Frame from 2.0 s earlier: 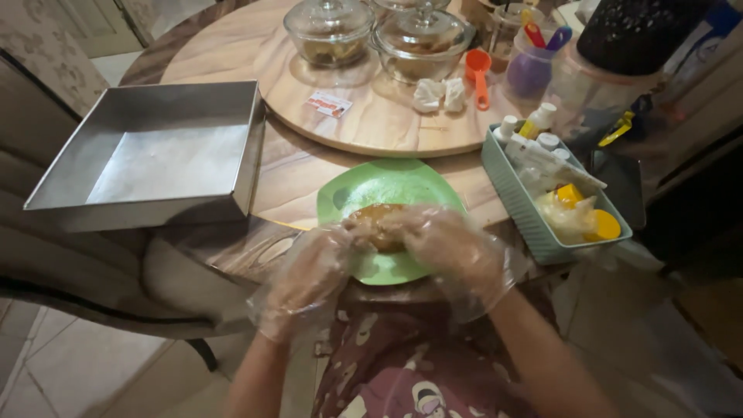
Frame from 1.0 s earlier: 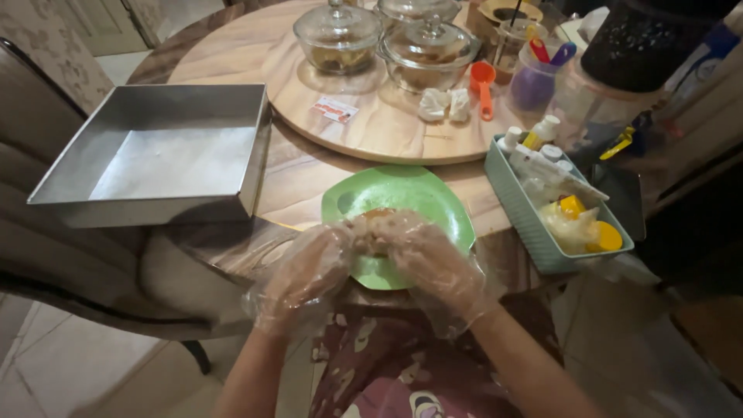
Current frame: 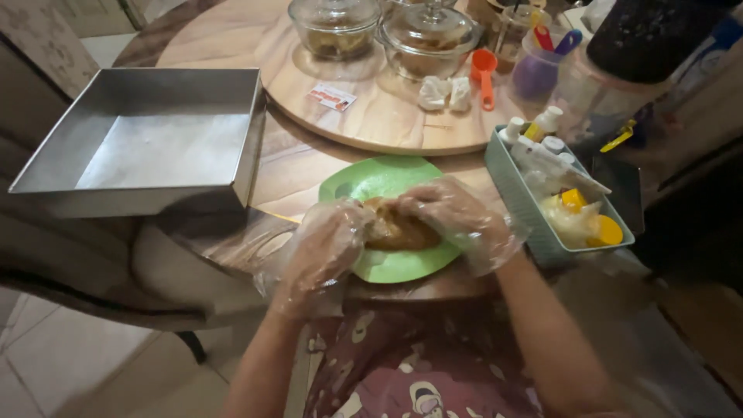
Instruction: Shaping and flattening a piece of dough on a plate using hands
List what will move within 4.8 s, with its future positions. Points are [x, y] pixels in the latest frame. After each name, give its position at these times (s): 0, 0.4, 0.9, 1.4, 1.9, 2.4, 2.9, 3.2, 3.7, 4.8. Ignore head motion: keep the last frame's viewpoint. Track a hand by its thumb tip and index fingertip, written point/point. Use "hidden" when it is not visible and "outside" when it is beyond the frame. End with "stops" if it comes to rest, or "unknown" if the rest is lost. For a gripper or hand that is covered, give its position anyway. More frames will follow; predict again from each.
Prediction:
brown dough: [395, 225] [387, 226] [392, 222] [387, 231] [393, 223] [390, 222] [393, 227] [395, 226] [388, 225] [404, 208]
left hand: [361, 244]/[362, 216] [371, 232]/[385, 244] [386, 245]/[401, 252] [362, 271]/[377, 267] [365, 264]/[368, 260] [388, 243]/[402, 241] [396, 237]/[374, 221] [385, 218]/[372, 208] [383, 217]/[378, 203] [397, 191]/[395, 163]
right hand: [397, 202]/[391, 212] [424, 241]/[413, 234] [425, 240]/[404, 241] [422, 250]/[415, 252] [441, 242]/[436, 250] [422, 244]/[398, 239] [412, 245]/[408, 219] [407, 235]/[412, 208] [389, 229]/[386, 208] [387, 185]/[388, 169]

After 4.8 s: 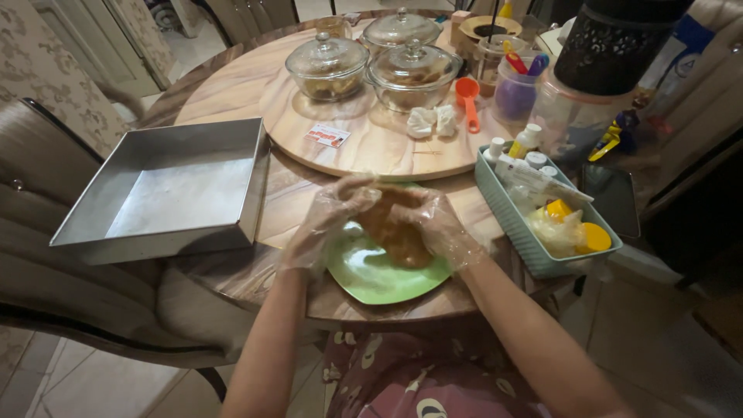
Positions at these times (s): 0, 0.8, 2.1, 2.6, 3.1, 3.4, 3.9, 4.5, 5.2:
brown dough: [395, 230] [390, 236] [390, 245] stops
left hand: [386, 215]/[384, 189] [396, 225]/[395, 223] [384, 222]/[386, 216] [386, 220]/[389, 217] [384, 219]/[384, 213] [390, 218]/[391, 214] [393, 233]/[392, 206] [388, 237]/[382, 210] [381, 220]/[384, 211]
right hand: [376, 210]/[377, 195] [370, 217]/[373, 197] [384, 219]/[378, 191] [382, 221]/[372, 199] [390, 211]/[385, 195] [388, 211]/[384, 204] [383, 216]/[376, 200] [381, 217]/[371, 205] [391, 210]/[390, 204]

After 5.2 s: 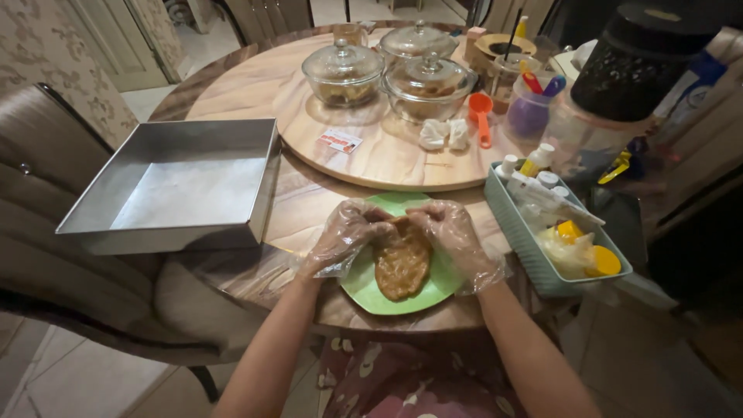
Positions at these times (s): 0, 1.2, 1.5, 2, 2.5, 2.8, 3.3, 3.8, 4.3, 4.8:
left hand: [392, 228]/[394, 220] [405, 252]/[401, 233] [401, 242]/[400, 231] [410, 273]/[409, 234] [407, 255]/[403, 228] [414, 250]/[400, 214] [400, 254]/[397, 209] [388, 242]/[388, 215] [385, 249]/[385, 215] [389, 247]/[395, 209]
right hand: [401, 219]/[400, 213] [389, 243]/[391, 226] [399, 236]/[401, 224] [403, 239]/[411, 229] [393, 242]/[402, 228] [387, 244]/[395, 228] [385, 241]/[392, 228] [384, 230]/[386, 225] [392, 227]/[381, 212] [389, 232]/[380, 220]

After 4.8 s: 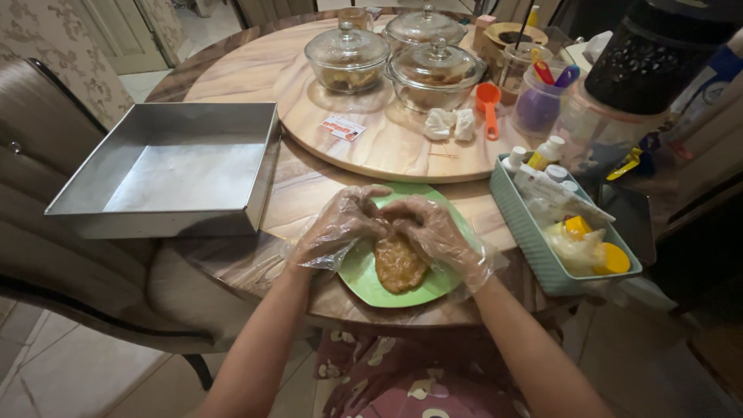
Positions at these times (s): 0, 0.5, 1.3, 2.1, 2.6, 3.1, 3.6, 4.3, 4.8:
left hand: [391, 239]/[398, 199] [405, 231]/[406, 211] [380, 279]/[379, 273] [386, 288]/[389, 267] [375, 297]/[390, 290] [382, 294]/[380, 306] [379, 298]/[392, 307] [367, 283]/[383, 287] [361, 319]/[362, 296]
right hand: [392, 223]/[383, 210] [406, 278]/[397, 245] [413, 294]/[409, 251] [412, 276]/[404, 266] [419, 271]/[409, 264] [403, 270]/[390, 251] [429, 267]/[409, 240] [385, 229]/[388, 238] [386, 224]/[393, 228]

